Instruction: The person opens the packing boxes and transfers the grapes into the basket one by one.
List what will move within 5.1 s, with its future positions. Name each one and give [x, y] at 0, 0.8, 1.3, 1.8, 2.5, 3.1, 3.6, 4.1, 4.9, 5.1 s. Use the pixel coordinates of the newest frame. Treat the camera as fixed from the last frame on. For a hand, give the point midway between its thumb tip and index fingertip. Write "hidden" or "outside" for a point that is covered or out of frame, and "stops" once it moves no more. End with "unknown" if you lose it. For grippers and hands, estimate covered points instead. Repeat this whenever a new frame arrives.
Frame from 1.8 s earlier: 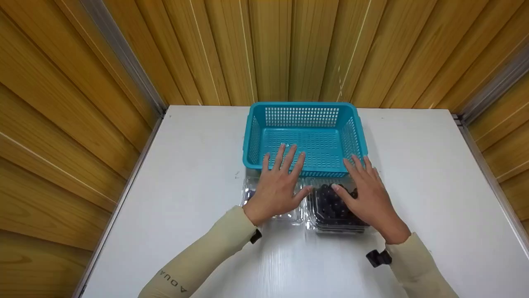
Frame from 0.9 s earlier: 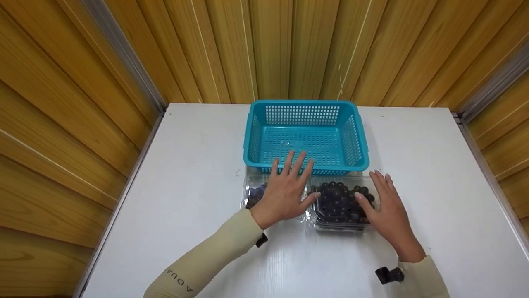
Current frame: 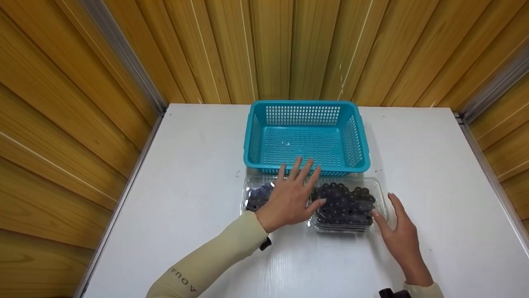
right hand: [388, 202] [388, 206] [387, 208] [388, 209] [387, 213] [384, 216] [381, 220] unknown

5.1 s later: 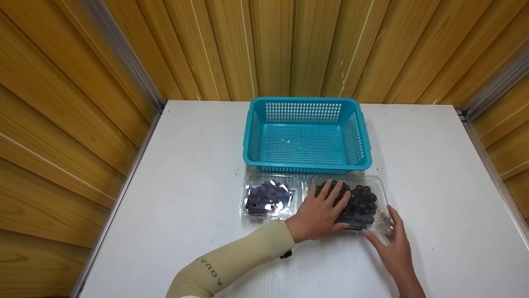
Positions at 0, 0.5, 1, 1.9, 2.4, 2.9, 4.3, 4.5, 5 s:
right hand: [382, 219] [391, 217] [396, 216] [399, 222] [398, 224] [398, 226] [400, 230] stops

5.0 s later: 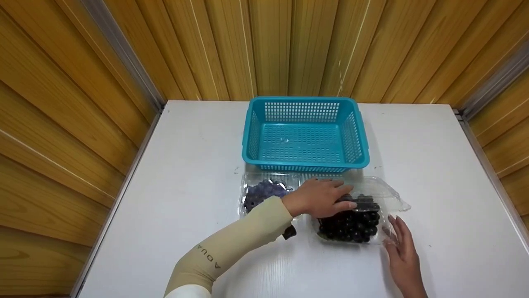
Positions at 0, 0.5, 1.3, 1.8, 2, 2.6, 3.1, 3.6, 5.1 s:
left hand: [359, 199] [361, 197] [360, 194] [365, 185] [366, 185] [369, 189] [369, 185] [366, 180] [360, 171]
right hand: [397, 229] [399, 231] [399, 232] [399, 233] [399, 234] [400, 234] [400, 234] [401, 236] [405, 241]

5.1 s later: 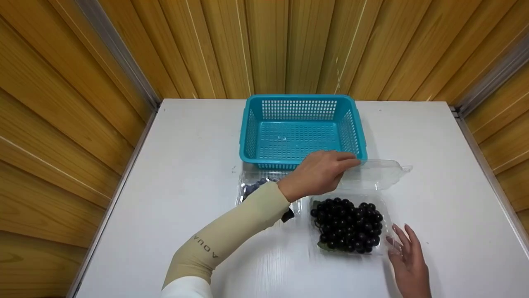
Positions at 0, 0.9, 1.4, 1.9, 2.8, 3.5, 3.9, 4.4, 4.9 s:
left hand: [358, 169] [358, 166] [357, 163] [356, 164] [357, 167] [359, 182] [360, 189] [361, 198] [361, 207]
right hand: [403, 238] [403, 238] [406, 234] [404, 227] [401, 228] stops

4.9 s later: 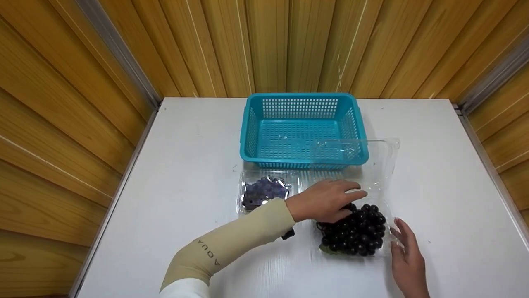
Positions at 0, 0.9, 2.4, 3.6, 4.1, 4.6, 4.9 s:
left hand: [363, 206] [364, 230] [364, 245] [368, 242] [369, 240] [374, 234] [375, 231]

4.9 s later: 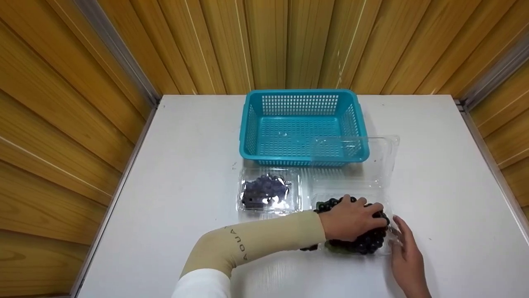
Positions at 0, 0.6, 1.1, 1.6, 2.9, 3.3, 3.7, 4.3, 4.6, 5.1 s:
bunch of black grapes: [353, 224] [354, 222] [353, 219] [353, 214] [349, 199] [344, 194] [336, 187] [321, 180] [314, 173] [307, 163]
left hand: [376, 229] [377, 224] [377, 222] [375, 220] [369, 193] [363, 188] [355, 182] [339, 174] [331, 169] [319, 159]
right hand: [400, 229] [397, 227] [397, 226] [395, 225] [403, 220] [403, 218] [403, 217] [397, 215] [392, 215] [388, 214]

